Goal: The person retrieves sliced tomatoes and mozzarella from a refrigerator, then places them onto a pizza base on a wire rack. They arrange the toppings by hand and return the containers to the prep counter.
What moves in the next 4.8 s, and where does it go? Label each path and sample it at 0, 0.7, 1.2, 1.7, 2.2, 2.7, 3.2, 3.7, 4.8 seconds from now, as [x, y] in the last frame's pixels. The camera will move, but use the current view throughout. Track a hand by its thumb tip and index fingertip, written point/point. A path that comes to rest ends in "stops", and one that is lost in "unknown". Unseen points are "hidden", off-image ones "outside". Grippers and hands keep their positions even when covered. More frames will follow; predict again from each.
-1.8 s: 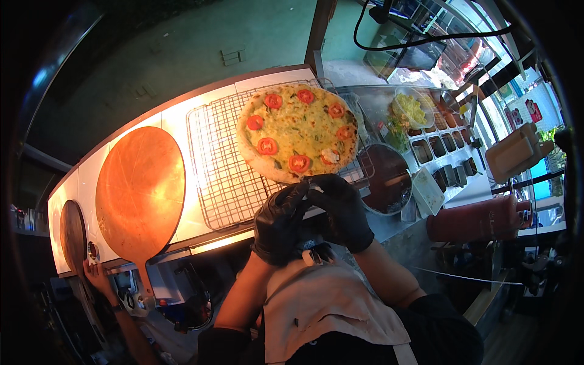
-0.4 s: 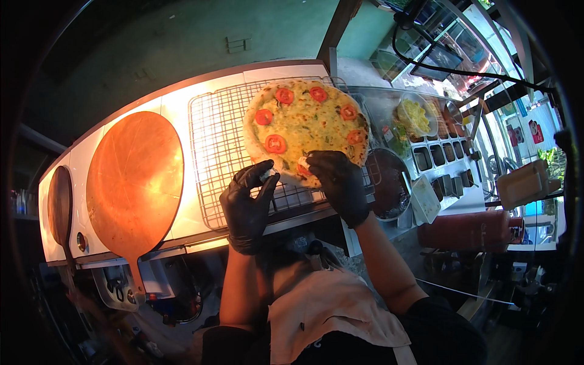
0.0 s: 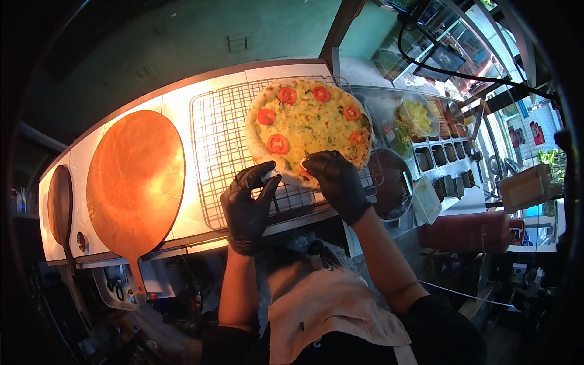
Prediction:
white cheese piece: [305, 164] [315, 153] [306, 162] [308, 162] stops
white cheese piece: [272, 173] [264, 149] [268, 145] [279, 145] [281, 146] [284, 147] [281, 145] stops
left hand: [277, 179]/[271, 165] [271, 156]/[268, 136] [271, 149]/[266, 136] [275, 138]/[278, 133] [284, 150]/[287, 143] [280, 157]/[284, 138] [283, 177]/[286, 142] [279, 178]/[281, 157] [430, 220]/[430, 210]
right hand: [309, 169]/[305, 162] [316, 158]/[315, 145] [312, 171]/[310, 162] [315, 169]/[314, 162] [314, 168]/[308, 162] [318, 180]/[318, 157] [306, 195]/[306, 165] [328, 230]/[329, 204] [422, 195]/[419, 193]

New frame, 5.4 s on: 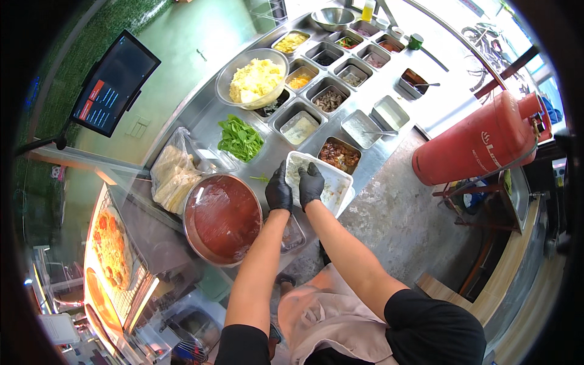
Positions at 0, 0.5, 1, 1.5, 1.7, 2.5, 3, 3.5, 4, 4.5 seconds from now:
white cheese piece: hidden hidden [305, 177] [284, 292] [252, 364] [140, 320] [105, 294] [104, 256] stops
white cheese piece: hidden hidden hidden [283, 299] outside [147, 327] [116, 306] [116, 311] [117, 312] [115, 305]
left hand: [283, 177]/[284, 161] [282, 184]/[283, 162] [288, 178]/[280, 165] [298, 303]/[269, 293] outside [147, 347]/[137, 345] [116, 310]/[114, 300] [115, 315]/[114, 304] [116, 317]/[115, 306] [117, 309]/[113, 298]
right hand: [299, 166]/[309, 163] [299, 162]/[302, 159] [314, 176]/[314, 170] [295, 285]/[283, 281] [257, 361]/[245, 356] [148, 341]/[143, 332] [111, 295]/[108, 285] [107, 251]/[104, 246] [108, 251]/[104, 245] [97, 257]/[96, 250]

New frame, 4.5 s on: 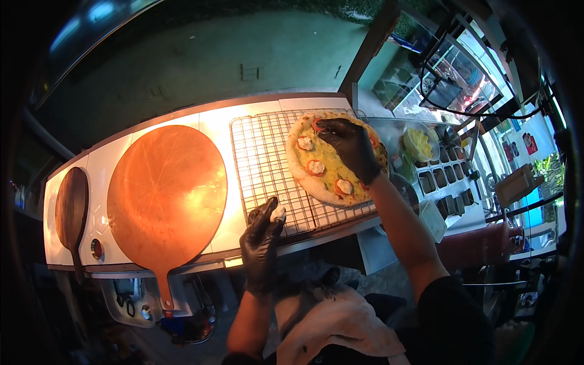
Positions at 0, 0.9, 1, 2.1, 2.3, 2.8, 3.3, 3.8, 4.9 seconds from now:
white cheese piece: [277, 214] hidden hidden [321, 125] [320, 125] [317, 124] hidden hidden [409, 163]
left hand: [280, 221]/[274, 201] [338, 185]/[341, 172] [338, 181]/[341, 169] [316, 125]/[323, 123] [317, 128]/[319, 131] [316, 120]/[320, 114] [348, 127]/[346, 123] [344, 125]/[334, 120] [385, 225]/[393, 211]
right hand: [320, 140]/[319, 131] [348, 183]/[341, 175] [349, 181]/[342, 173] [343, 130]/[343, 120] [345, 126]/[342, 121] [351, 125]/[346, 122] [343, 119]/[342, 114] [343, 126]/[341, 125] [416, 325]/[411, 320]

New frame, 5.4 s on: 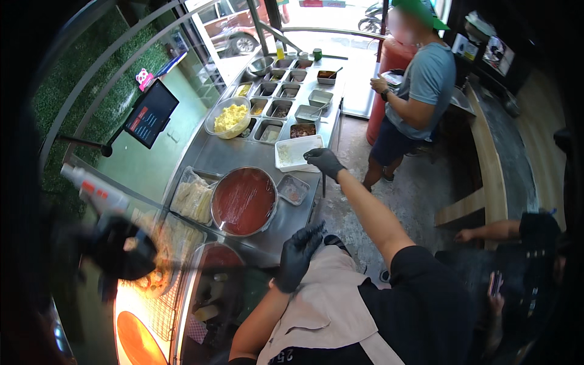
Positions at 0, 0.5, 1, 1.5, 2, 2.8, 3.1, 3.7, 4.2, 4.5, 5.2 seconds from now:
white cheese piece: hidden hidden hidden hidden [294, 160] [247, 272] [224, 332] [183, 298] [159, 217] stops
left hand: [318, 238]/[318, 224] [271, 160]/[266, 157] [274, 170]/[273, 165] [273, 171]/[272, 167] [296, 163]/[286, 155] [281, 310]/[268, 298] [229, 340]/[212, 335] [187, 311]/[170, 302] [212, 309]/[197, 302] [206, 313]/[194, 306] [201, 314]/[194, 304]
right hand: [306, 158]/[304, 157] [294, 167]/[288, 164] [285, 174]/[280, 172] [282, 178]/[280, 180] [300, 157]/[293, 158] [280, 294]/[272, 291] [229, 326]/[222, 320] [189, 294]/[183, 286] [155, 214]/[156, 211] [160, 214]/[161, 213] [159, 215]/[156, 216]

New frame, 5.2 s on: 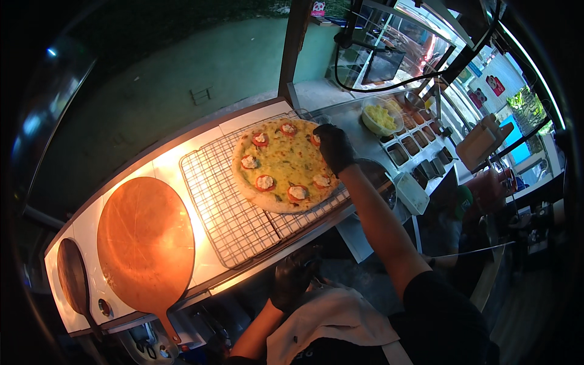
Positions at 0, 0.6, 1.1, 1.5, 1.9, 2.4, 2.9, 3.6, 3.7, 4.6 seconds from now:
white cheese piece: [316, 138] [331, 145] hidden hidden hidden [313, 135] stops
left hand: [318, 263]/[320, 249] [336, 255]/[351, 249] [326, 266]/[331, 253] [329, 263]/[334, 251] [324, 269]/[329, 256] [323, 272]/[327, 260] [328, 275]/[333, 264] [419, 275]/[424, 268] [423, 257]/[426, 250] [383, 188]/[383, 180]
right hand: [322, 137]/[315, 133] [335, 149]/[332, 142] [318, 136]/[314, 132] [321, 144]/[319, 139] [317, 131]/[316, 129] [318, 138]/[312, 131] [327, 144]/[325, 128] [446, 230]/[444, 224] [431, 211]/[429, 207] [390, 187]/[391, 181]

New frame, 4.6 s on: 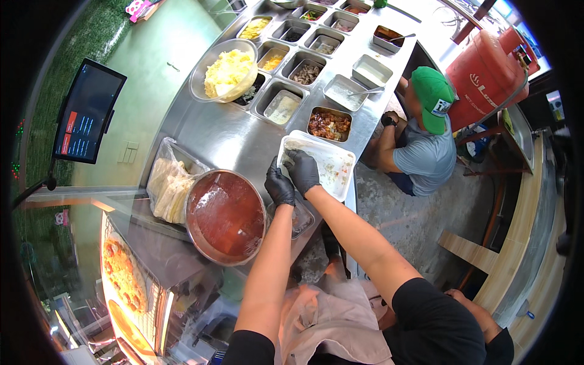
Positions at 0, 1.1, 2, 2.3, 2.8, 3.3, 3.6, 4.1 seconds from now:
white cheese piece: hidden [306, 298] [120, 304] [132, 258] [132, 258] [132, 258] [132, 258] hidden
left hand: [278, 170]/[276, 156] [308, 301]/[297, 287] [161, 348]/[143, 348] [172, 340]/[159, 337] [167, 339]/[157, 336] [166, 337]/[155, 333] [168, 342]/[158, 331] [206, 339]/[200, 330]
right hand: [289, 162]/[288, 151] [319, 285]/[309, 276] [132, 296]/[130, 288] [134, 242]/[134, 240] [132, 240]/[128, 233] [129, 246]/[126, 241] [126, 279]/[119, 269] [235, 357]/[224, 348]

